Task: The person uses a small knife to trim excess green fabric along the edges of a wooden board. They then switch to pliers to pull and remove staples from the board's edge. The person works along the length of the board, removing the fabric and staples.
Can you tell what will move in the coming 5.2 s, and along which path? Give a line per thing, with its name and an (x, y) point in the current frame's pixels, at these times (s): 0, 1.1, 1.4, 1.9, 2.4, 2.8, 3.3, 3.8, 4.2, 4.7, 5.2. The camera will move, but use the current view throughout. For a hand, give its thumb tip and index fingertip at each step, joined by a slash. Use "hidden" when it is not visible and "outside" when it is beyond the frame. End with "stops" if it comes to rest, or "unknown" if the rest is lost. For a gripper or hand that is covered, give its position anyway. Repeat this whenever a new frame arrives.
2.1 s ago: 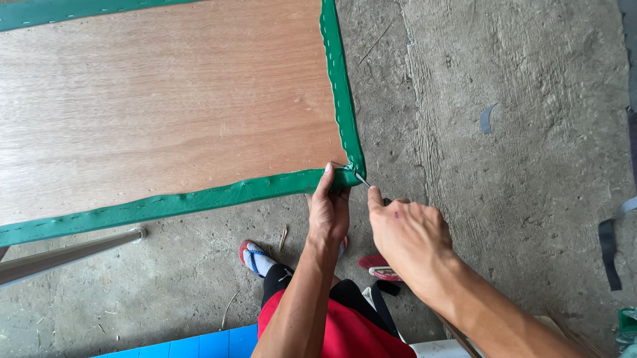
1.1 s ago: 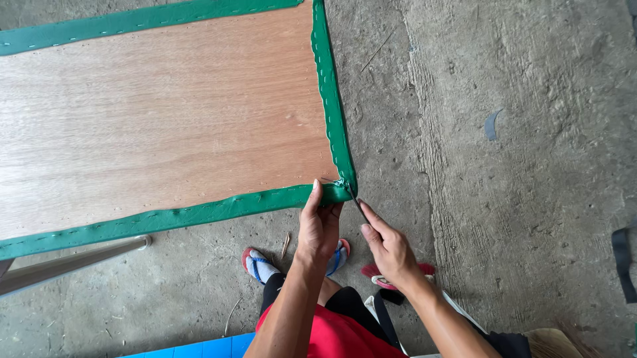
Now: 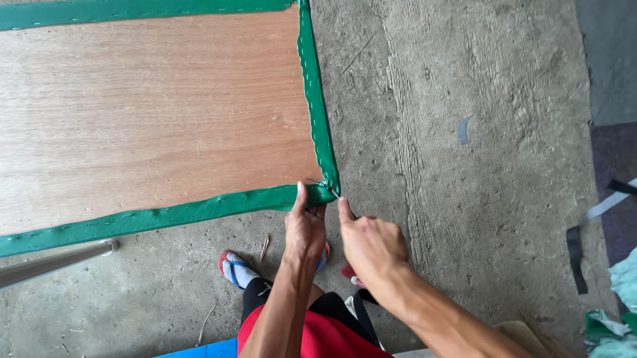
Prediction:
small bent-tip screwdriver (staple lifter): (337, 197) (343, 190) (342, 188) (341, 185) (347, 186) (356, 199) (350, 190) (346, 185) (338, 183) (337, 187) (341, 196)
left hand: (300, 185)/(304, 177) (298, 179)/(308, 172) (300, 179)/(302, 174) (299, 174)/(304, 171) stops
right hand: (358, 230)/(345, 196) (368, 210)/(353, 191) (356, 208)/(347, 192) (352, 219)/(347, 188) (364, 213)/(357, 190) (364, 196)/(346, 186) (366, 210)/(363, 194) (375, 215)/(353, 182) (363, 238)/(348, 189) (347, 218)/(345, 187) (341, 214)/(345, 185)

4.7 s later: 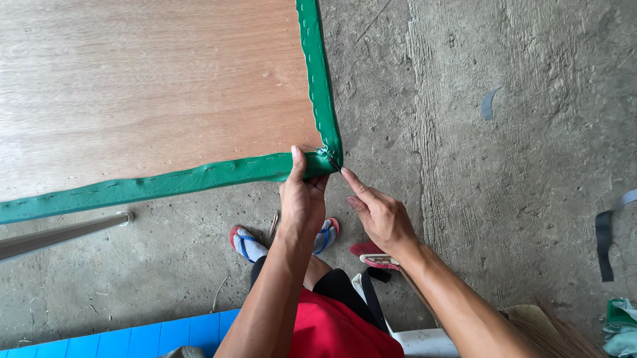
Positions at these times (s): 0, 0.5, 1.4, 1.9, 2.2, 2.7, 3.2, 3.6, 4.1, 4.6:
small bent-tip screwdriver (staple lifter): (338, 167) (343, 177) (322, 190) (319, 184) (323, 179) (319, 184) (323, 176) (331, 195) (307, 185) (305, 170)
left hand: (294, 151)/(307, 147) (295, 152)/(308, 147) (305, 157)/(303, 149) (306, 157)/(306, 148) (307, 160)/(307, 154) (282, 174)/(281, 161) (266, 161)/(271, 155) (269, 161)/(281, 155) (265, 157)/(274, 150) (264, 156)/(269, 150)
right hand: (349, 201)/(347, 167) (342, 196)/(347, 165) (327, 222)/(330, 193) (323, 213)/(330, 189) (324, 213)/(329, 185) (315, 221)/(324, 187) (322, 218)/(332, 183) (329, 224)/(338, 193) (311, 217)/(315, 189) (310, 193)/(314, 186)

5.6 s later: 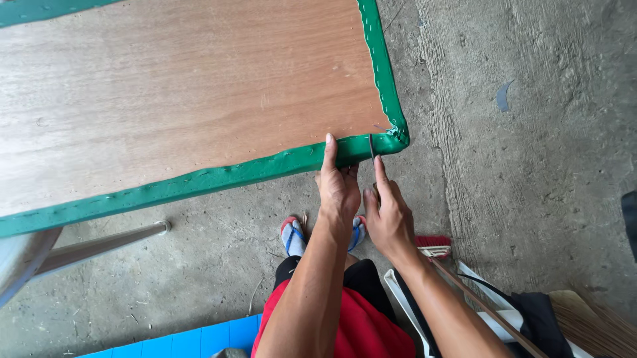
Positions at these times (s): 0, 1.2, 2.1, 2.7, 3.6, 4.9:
small bent-tip screwdriver (staple lifter): (373, 157) (354, 152) (358, 148) (353, 161) (348, 158) (339, 175)
left hand: (328, 142)/(326, 138) (324, 143)/(334, 145) (328, 145)/(326, 142) (326, 144)/(317, 141) (324, 143)/(329, 146) (299, 169)/(297, 150)
right hand: (367, 192)/(381, 157) (361, 187)/(359, 155) (355, 184)/(363, 149) (360, 187)/(359, 163) (355, 179)/(354, 162) (344, 201)/(344, 172)

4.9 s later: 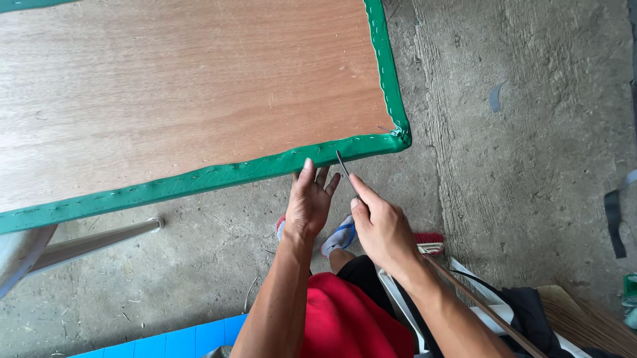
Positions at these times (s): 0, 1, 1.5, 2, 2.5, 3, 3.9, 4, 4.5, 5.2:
small bent-tip screwdriver (staple lifter): (347, 173) (340, 159) (335, 158) (334, 159) (344, 200) (325, 166) (113, 113) (92, 113) outside outside
left hand: (307, 166)/(303, 150) (311, 146)/(293, 145) (306, 147)/(301, 146) (306, 149)/(298, 145) (309, 150)/(302, 146) (283, 232)/(277, 223) (74, 302)/(69, 302) (48, 302)/(43, 302) (77, 334)/(86, 343) outside
right hand: (352, 198)/(352, 171) (349, 179)/(347, 160) (338, 186)/(339, 164) (340, 191)/(342, 165) (341, 216)/(360, 183) (325, 189)/(333, 155) (127, 124)/(126, 99) (113, 124)/(113, 102) outside outside

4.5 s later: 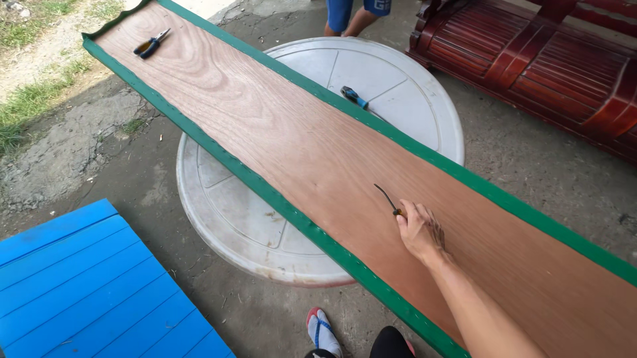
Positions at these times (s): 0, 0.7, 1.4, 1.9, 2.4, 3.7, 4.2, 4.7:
small bent-tip screwdriver (staple lifter): (394, 208) (376, 179) hidden hidden hidden hidden hidden hidden
blue and yellow needle-nose pliers: (152, 44) (152, 44) (152, 44) outside outside (150, 90) (148, 26) (143, 13)
left hand: (245, 342)/(233, 344) (198, 153)/(182, 149) (207, 33)/(194, 16) (214, 18)/(204, 10) (208, 12)/(205, 17) (149, 106)/(162, 117) (112, 130)/(116, 134) (92, 112)/(93, 119)
right hand: (399, 217)/(404, 202) (324, 136)/(334, 120) (316, 127)/(325, 114) unknown

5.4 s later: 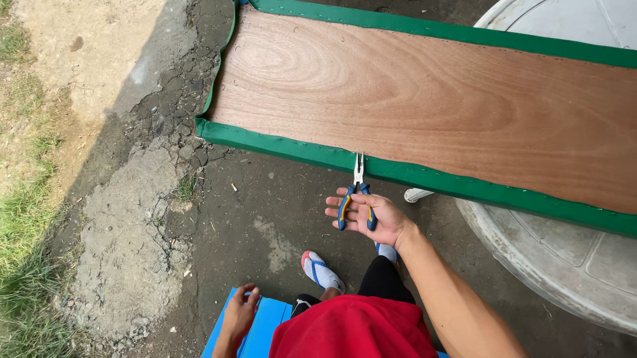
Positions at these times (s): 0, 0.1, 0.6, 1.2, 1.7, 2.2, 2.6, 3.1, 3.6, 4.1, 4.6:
blue and yellow needle-nose pliers: (358, 190) (344, 188) (340, 175) (333, 162) (329, 145) (324, 132) (326, 145) (350, 139) (350, 154) (393, 149) (385, 165)
left hand: (257, 287)/(254, 283) (255, 256)/(252, 251) (300, 142)/(279, 153) (300, 126)/(279, 135) (296, 114)/(278, 123) (298, 110)/(279, 117) (299, 111)/(278, 116) (302, 108)/(280, 116) (303, 107)/(285, 113) (302, 111)/(284, 115) (303, 110)/(289, 113)
right hand: (353, 196)/(337, 191) (345, 192)/(327, 190) (331, 184)/(331, 181) (324, 172)/(321, 176) (326, 164)/(313, 159) (323, 152)/(306, 150) (315, 158)/(322, 156) (348, 159)/(336, 151) (342, 167)/(348, 160) (390, 170)/(378, 159) (374, 177)/(379, 170)

